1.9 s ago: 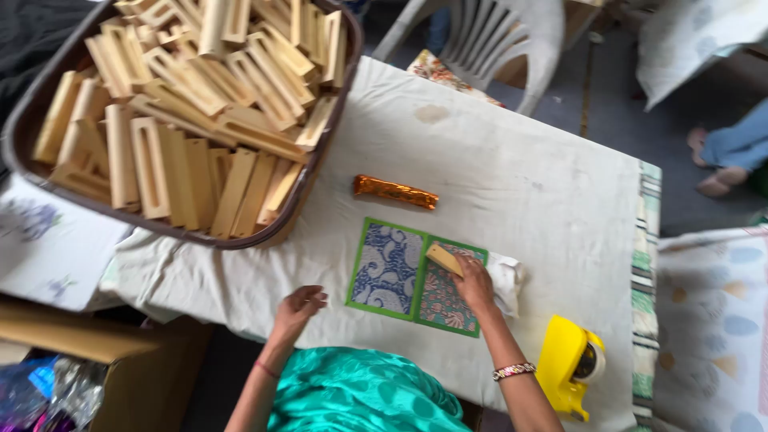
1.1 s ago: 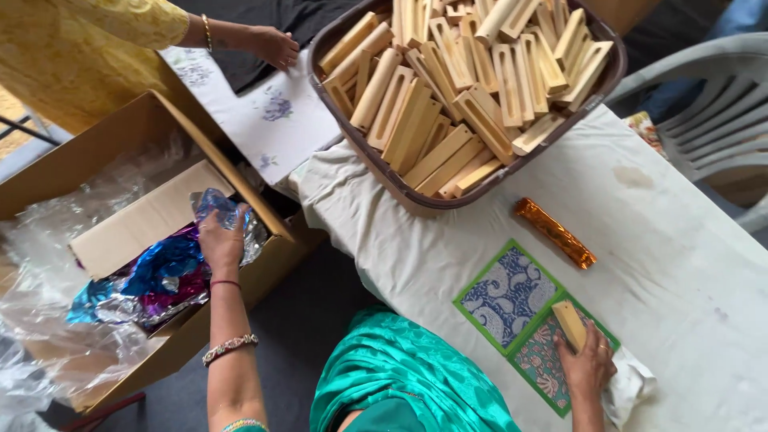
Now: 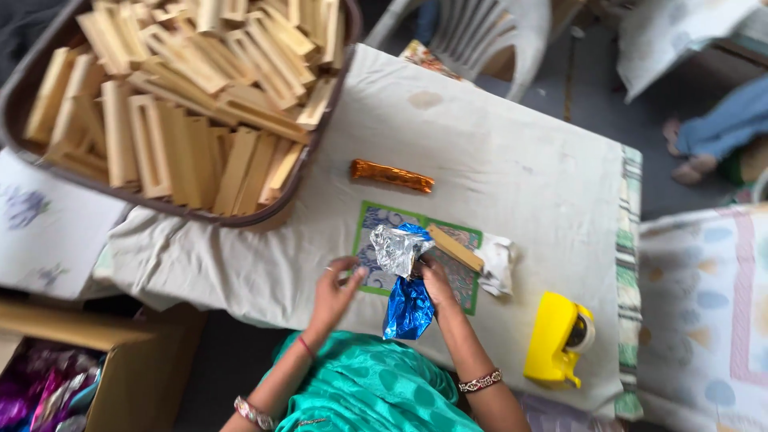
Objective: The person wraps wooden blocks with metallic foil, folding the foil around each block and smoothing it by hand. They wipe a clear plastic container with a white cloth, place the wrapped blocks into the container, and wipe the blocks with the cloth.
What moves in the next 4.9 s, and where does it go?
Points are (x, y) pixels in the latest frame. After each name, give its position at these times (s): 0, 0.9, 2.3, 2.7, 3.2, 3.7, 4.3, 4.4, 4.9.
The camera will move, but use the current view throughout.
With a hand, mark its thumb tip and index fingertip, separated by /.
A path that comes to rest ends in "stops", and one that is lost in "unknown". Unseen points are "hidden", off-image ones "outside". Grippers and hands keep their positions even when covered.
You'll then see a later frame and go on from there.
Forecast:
left hand: (369, 281)/(365, 268) (387, 219)/(387, 231) (375, 271)/(378, 272) (370, 271)/(373, 271) (365, 266)/(368, 274) (400, 284)/(407, 272) (411, 296)/(417, 285) (408, 305)/(419, 286) (406, 298)/(420, 288)
right hand: (412, 262)/(405, 254) (424, 269)/(425, 264) (423, 291)/(441, 284) (423, 293)/(427, 298) (437, 295)/(437, 293) (431, 298)/(433, 290) (429, 291)/(431, 286) (430, 290)/(431, 288) (433, 290)/(439, 286)

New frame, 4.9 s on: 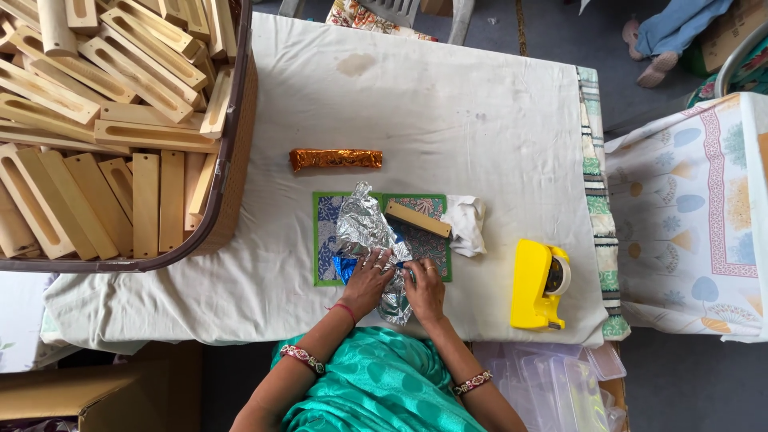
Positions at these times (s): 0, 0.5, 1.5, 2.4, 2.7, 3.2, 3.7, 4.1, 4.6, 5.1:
wooden block: (418, 220) (418, 220) (418, 220) (418, 220) (418, 220) (418, 220) (405, 214) (405, 211) (397, 214) (373, 255)
blue and silver foil sheet: (372, 250) (378, 251) (379, 268) (369, 269) (371, 267) (377, 259) (375, 271) stops
left hand: (380, 282)/(393, 268) (377, 281)/(390, 255) (353, 292)/(359, 269) (351, 255)/(347, 219) (356, 276)/(348, 229) (358, 281)/(351, 232) (355, 284)/(349, 233) stops
right hand: (404, 270)/(408, 264) (400, 265)/(398, 260) (384, 260)/(397, 236) (377, 277)/(387, 244) (381, 261)/(379, 246) (407, 201)/(410, 200) (417, 240)/(420, 207) (413, 231)/(414, 209) (417, 237)/(428, 214) (391, 272)/(393, 255)

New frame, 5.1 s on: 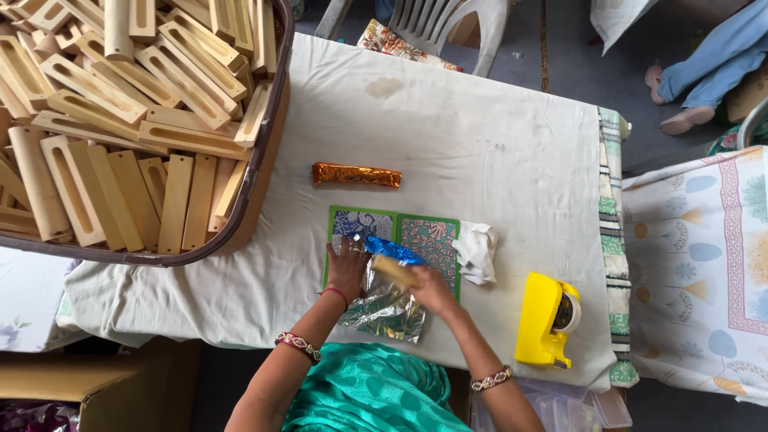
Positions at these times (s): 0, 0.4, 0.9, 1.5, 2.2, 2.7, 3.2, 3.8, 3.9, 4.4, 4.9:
wooden block: (397, 272) (391, 244) (378, 226) (378, 221) (385, 217) (383, 215) stops
blue and silver foil sheet: (386, 289) (390, 278) (387, 277) (386, 277) (390, 274) (389, 276) (390, 273) (388, 281) stops
left hand: (360, 296)/(366, 250) (365, 297)/(371, 243) (366, 296)/(370, 244) (357, 251)/(351, 229) (356, 248)/(356, 226) (364, 240)/(355, 229) (364, 240)/(348, 221) (374, 247)/(370, 204) (373, 248)/(374, 205) (366, 242)/(369, 227) (355, 246)/(361, 242)
right hand: (402, 289)/(405, 273) (400, 258)/(400, 237) (395, 243)/(390, 224) (392, 245)/(387, 226) (402, 247)/(391, 227) (401, 248)/(390, 228) (407, 220)/(403, 201) (407, 238)/(406, 232) (404, 245)/(405, 231) (406, 246)/(407, 235) (441, 240)/(442, 241)

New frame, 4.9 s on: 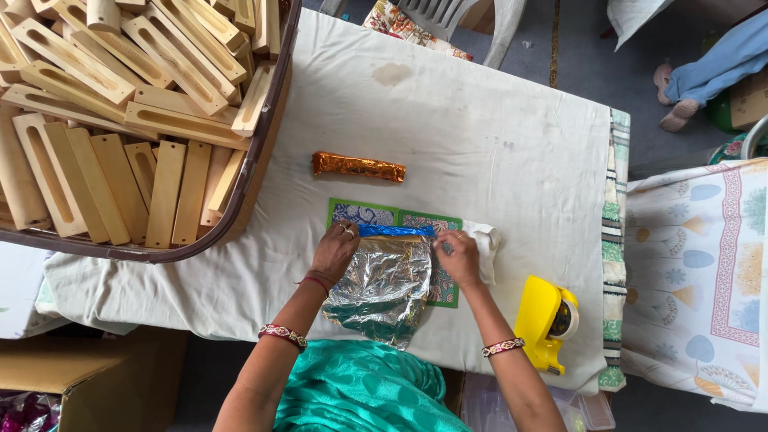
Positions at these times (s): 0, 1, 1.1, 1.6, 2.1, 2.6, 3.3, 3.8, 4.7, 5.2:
blue and silver foil sheet: (382, 280) (378, 282) (378, 282) (375, 281) (372, 277) (369, 270) (369, 270) (372, 270) (384, 260) (390, 249)
left hand: (347, 243)/(354, 240) (367, 224)/(362, 214) (373, 231)/(372, 216) (366, 247)/(357, 228) (355, 242)/(354, 224) (343, 217)/(335, 223) (340, 233)/(335, 230) (356, 225)/(369, 211) (360, 228)/(370, 210) (363, 227)/(369, 209)
right hand: (437, 242)/(438, 243) (396, 239)/(404, 223) (396, 239)/(405, 223) (397, 251)/(403, 227) (398, 250)/(407, 229) (396, 248)/(406, 228) (397, 248)/(407, 228) (396, 249)/(408, 229) (438, 242)/(439, 236) (415, 234)/(422, 204)

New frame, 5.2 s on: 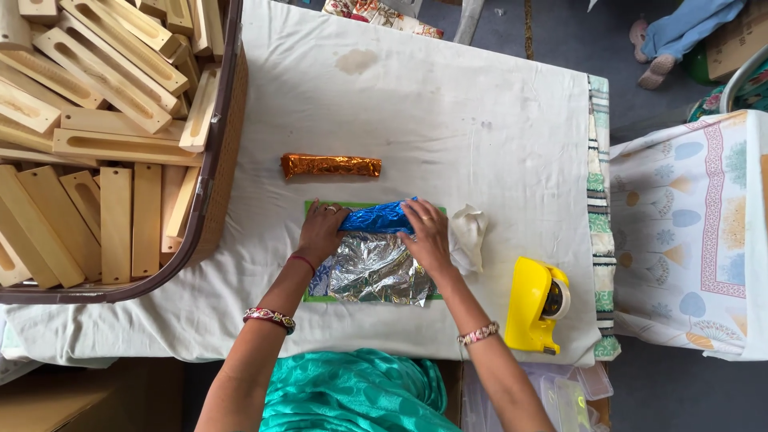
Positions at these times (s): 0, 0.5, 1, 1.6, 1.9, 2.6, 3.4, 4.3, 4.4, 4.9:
blue and silver foil sheet: (374, 253) (375, 272) (369, 264) (371, 259) (367, 259) (369, 261) (368, 268) (359, 271) stops
left hand: (344, 231)/(349, 212) (346, 253)/(351, 230) (345, 236)/(348, 214) (344, 236)/(346, 212) (343, 235)/(344, 211) (340, 235)/(342, 209) (345, 245)/(345, 225) (313, 268)/(311, 270) (311, 268)/(312, 275) (306, 268)/(310, 274)
right hand: (398, 235)/(403, 204) (395, 255)/(392, 231) (394, 240)/(394, 207) (343, 251)/(352, 215) (395, 230)/(411, 202) (383, 233)/(384, 213) (382, 245)/(383, 218) (384, 254)/(385, 230) (381, 252)/(383, 228) (381, 248)/(383, 229)

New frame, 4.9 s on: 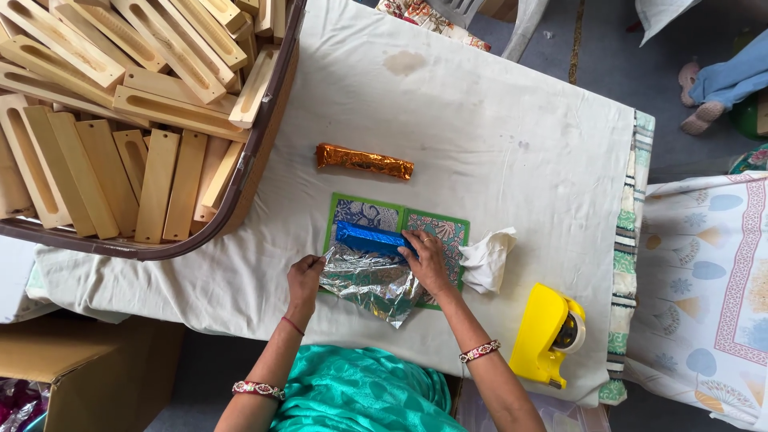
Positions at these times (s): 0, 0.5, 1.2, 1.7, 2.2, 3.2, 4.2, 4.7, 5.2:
blue and silver foil sheet: (372, 268) (380, 268) (370, 252) (369, 257) (373, 258) (384, 270) (376, 263) (380, 264) (392, 265)
left hand: (323, 258)/(326, 265) (361, 239)/(371, 213) (337, 222)/(335, 233) (322, 249)/(322, 254) (337, 233)/(333, 210) (357, 239)/(372, 225) (313, 235)/(316, 232) (334, 251)/(336, 227) (364, 243)/(364, 235)
right hand: (399, 249)/(403, 231) (395, 256)/(402, 237) (397, 250)/(406, 230) (394, 247)/(405, 228) (396, 247)/(404, 228) (401, 256)/(409, 234) (403, 263)/(409, 238) (403, 264)/(409, 239) (436, 244)/(445, 225)

